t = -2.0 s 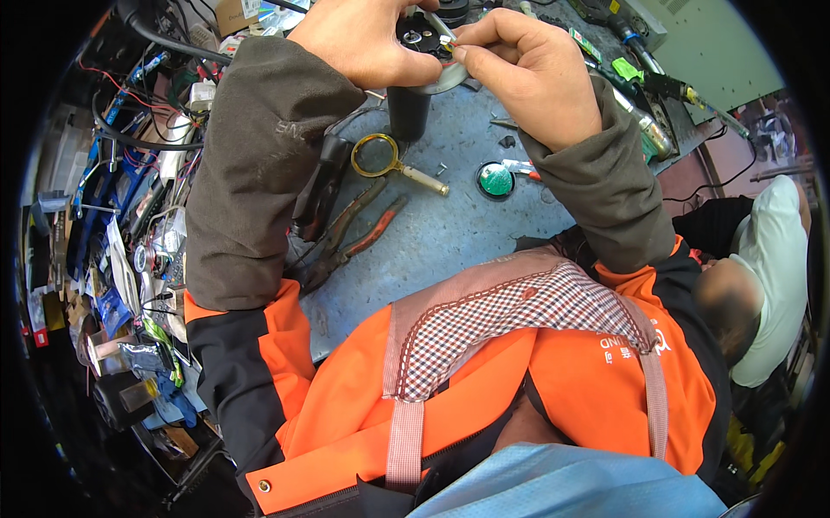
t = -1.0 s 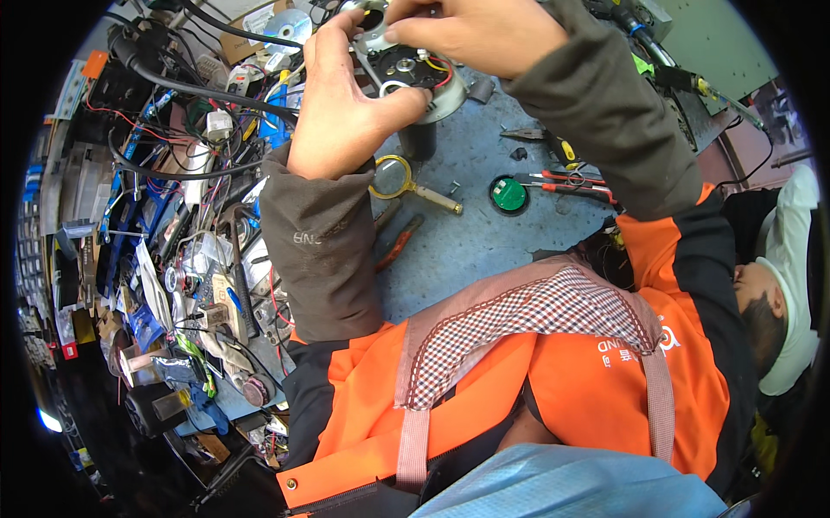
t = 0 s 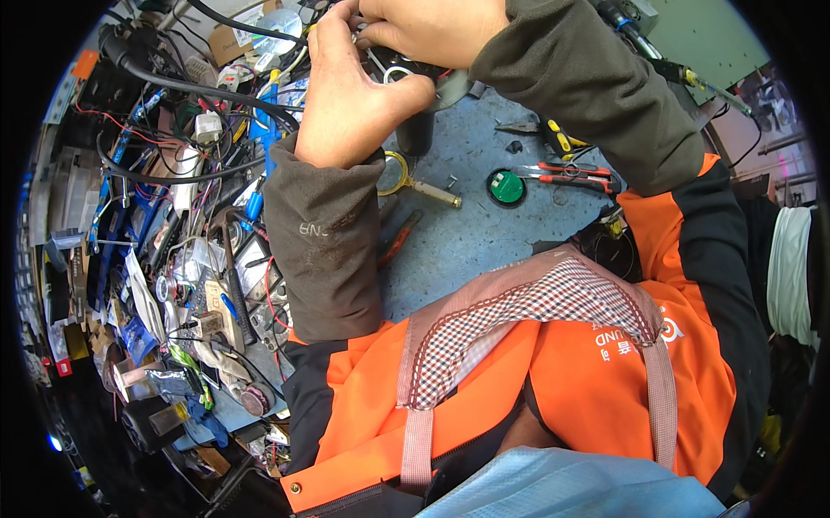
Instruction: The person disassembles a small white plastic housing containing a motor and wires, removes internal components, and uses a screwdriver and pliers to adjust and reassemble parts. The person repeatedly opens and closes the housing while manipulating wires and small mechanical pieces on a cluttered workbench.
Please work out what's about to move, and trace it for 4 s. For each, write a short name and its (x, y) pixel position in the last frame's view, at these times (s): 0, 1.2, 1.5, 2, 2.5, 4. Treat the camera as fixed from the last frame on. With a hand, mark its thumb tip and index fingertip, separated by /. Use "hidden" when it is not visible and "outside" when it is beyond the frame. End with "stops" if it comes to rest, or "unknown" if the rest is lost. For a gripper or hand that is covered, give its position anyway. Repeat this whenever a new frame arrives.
white plastic housing with black motor and wires: (410, 71) (419, 58) (420, 60) (436, 59) (438, 58) (429, 53)
left hand: (419, 77)/(371, 7) (424, 71)/(375, 7) (414, 74)/(393, 6) (457, 77)/(444, 17) (457, 75)/(438, 20) (434, 63)/(439, 16)
right hand: (371, 27)/(364, 22) (365, 11)/(356, 7) (490, 88)/(479, 82) (477, 65)/(470, 57) (476, 62)/(465, 51) (476, 80)/(469, 71)

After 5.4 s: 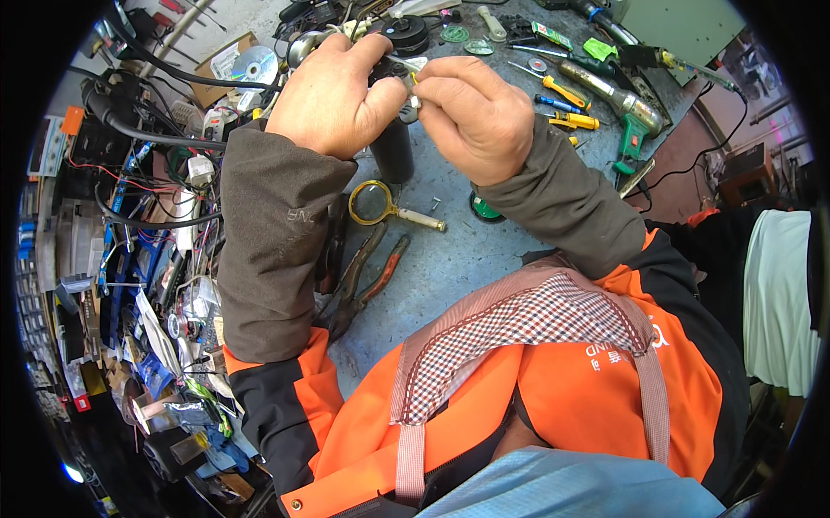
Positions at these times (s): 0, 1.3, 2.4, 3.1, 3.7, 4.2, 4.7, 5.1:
white plastic housing with black motor and wires: (394, 75) (396, 77) (394, 77) (374, 97) (376, 127) (376, 140) (339, 129) (351, 135)
small silver screw: hidden hidden hidden hidden hidden hidden (475, 139) (458, 120)
left hand: (395, 81)/(381, 50) (394, 84)/(381, 52) (386, 84)/(376, 45) (325, 67)/(294, 42) (359, 138)/(361, 103) (365, 146)/(374, 114) (307, 115)/(343, 91) (311, 124)/(352, 103)
right hand: (432, 96)/(422, 84) (435, 102)/(443, 94) (425, 103)/(420, 93) (391, 86)/(391, 77) (410, 147)/(393, 100) (411, 153)/(396, 110) (508, 124)/(501, 114) (490, 135)/(478, 129)

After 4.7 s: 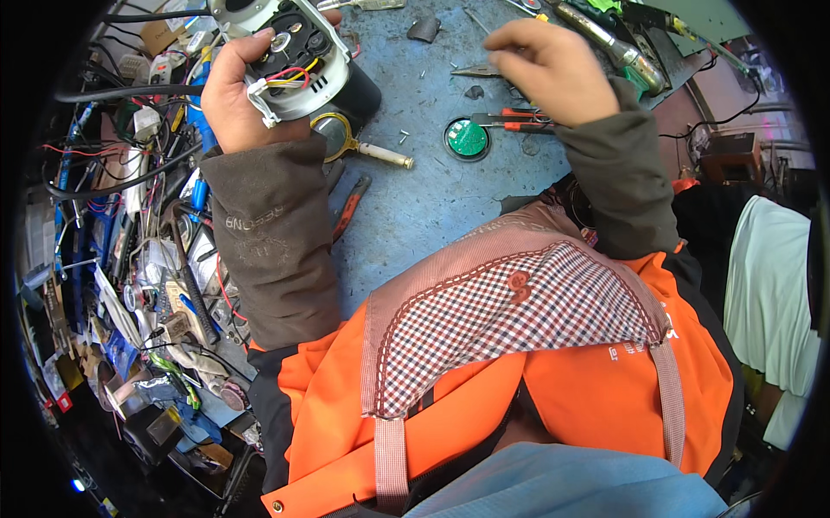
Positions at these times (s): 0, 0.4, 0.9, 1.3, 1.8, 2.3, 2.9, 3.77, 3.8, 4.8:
white plastic housing with black motor and wires: (293, 52) (306, 58) (353, 48) (364, 46) (345, 51) (357, 51) (353, 47) (331, 30) (329, 28) (331, 39)
small silver screw: (455, 66) (438, 40) outside hidden hidden hidden hidden hidden hidden hidden
left hand: (254, 37)/(301, 10) (259, 47)/(310, 23) (340, 53)/(360, 8) (352, 45)/(371, 10) (336, 49)/(333, 39) (344, 48)/(335, 32) (286, 34)/(312, 24) (266, 16)/(316, 0) (270, 13)/outside (287, 25)/(325, 3)
right hand: (497, 53)/(489, 42) (471, 68)/(457, 60) outside (391, 7)/(377, 9) outside outside outside (412, 56)/(412, 44) (410, 44)/(407, 33) (397, 52)/(400, 42)

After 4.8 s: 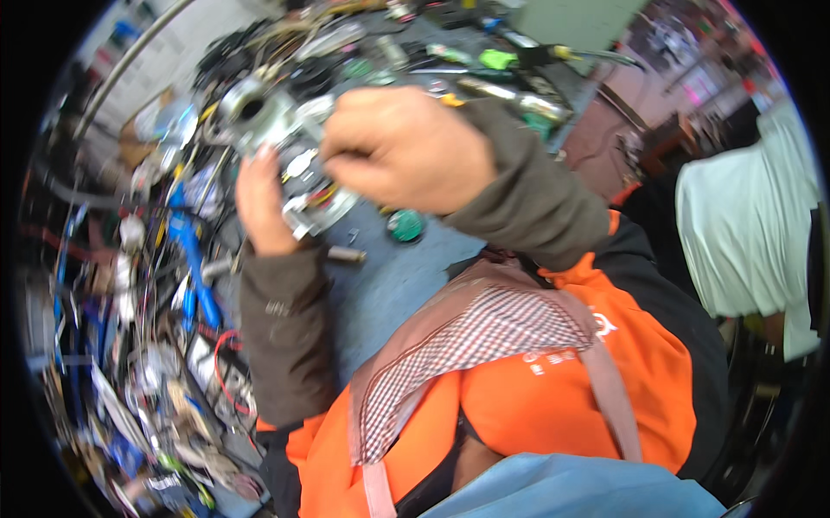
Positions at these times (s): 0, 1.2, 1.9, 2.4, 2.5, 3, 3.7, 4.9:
white plastic housing with black motor and wires: (293, 153) (294, 144) (341, 136) (338, 169) (334, 173) (305, 151) (338, 146) (359, 176)
left hand: (259, 142)/(285, 121) (262, 131)/(290, 118) (307, 121)/(330, 106) (269, 114)/(303, 92) (258, 121)/(292, 97) (301, 161)/(309, 118) (342, 161)/(340, 110) (336, 151)/(358, 111)
right hand: (341, 163)/(341, 156) (326, 172)/(349, 155) (359, 149)/(360, 143) (375, 186)/(368, 177) (371, 211)/(359, 205) (392, 150)/(383, 144) (320, 136)/(312, 129) (306, 142)/(312, 125)

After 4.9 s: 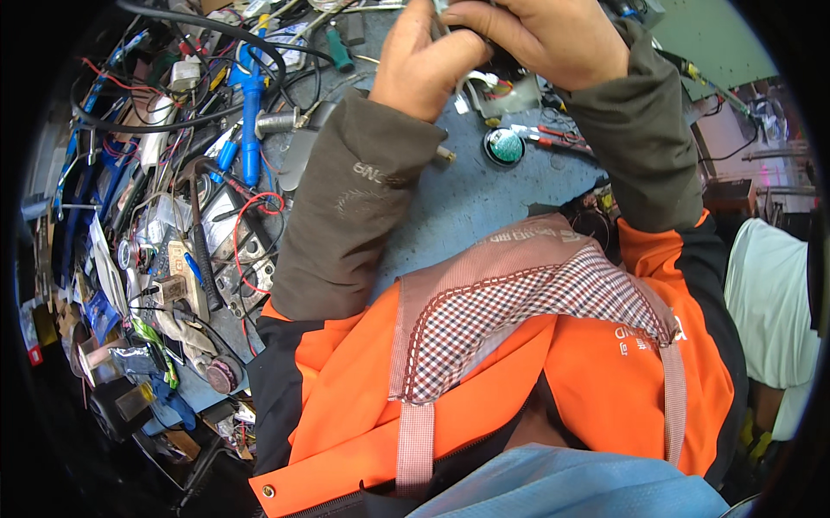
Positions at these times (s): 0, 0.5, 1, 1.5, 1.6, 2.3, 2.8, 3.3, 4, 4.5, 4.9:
white plastic housing with black motor and wires: (495, 71) (484, 56) (521, 48) (529, 55) (504, 46) (395, 72) (373, 108) (390, 92) (450, 45) (483, 46) (484, 43)
left hand: (481, 36)/(518, 10) (471, 35)/(481, 0) (521, 83)/(504, 42) (528, 99)/(510, 54) (513, 75)/(496, 8) (291, 17)/(381, 14) (362, 32)/(327, 27) (364, 41)/(358, 30) (473, 55)/outside (512, 73)/outside (502, 69)/(473, 3)
right hand: (458, 11)/outside (533, 59)/(533, 51) (479, 154)/(474, 131) (465, 149)/(460, 126) (469, 149)/(464, 125) (440, 115)/(448, 45) (443, 139)/(441, 76) (443, 137)/(449, 66) (524, 35)/(510, 1) (518, 30)/(515, 19) (516, 20)/(507, 12)

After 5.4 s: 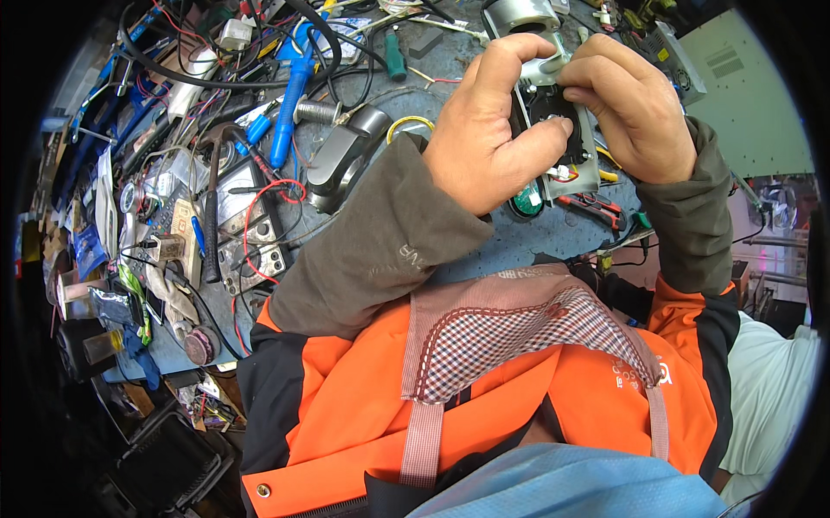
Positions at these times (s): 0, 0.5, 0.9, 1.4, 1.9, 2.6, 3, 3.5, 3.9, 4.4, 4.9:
white plastic housing with black motor and wires: (547, 104) (545, 102) (541, 100) (541, 114) (530, 118) (530, 108) (530, 113) (531, 110) (522, 87) (512, 75) (507, 71)
left hand: (554, 127)/(548, 55) (551, 123)/(546, 51) (557, 125)/(542, 53) (562, 139)/(543, 33) (538, 137)/(541, 41) (537, 126)/(530, 24) (494, 66)/(511, 17) (498, 51)/(521, 17) (499, 54)/(506, 10) (523, 104)/(493, 4) (514, 104)/(487, 3)
right hand: (576, 88)/(568, 78) (575, 87)/(569, 74) (581, 78)/(574, 62) (525, 83)/(532, 73) (519, 87)/(509, 69) (525, 78)/(518, 62) (521, 76)/(501, 67) (525, 71)/(502, 61) (625, 43)/(613, 40) (548, 120)/(563, 99) (553, 117)/(559, 95)

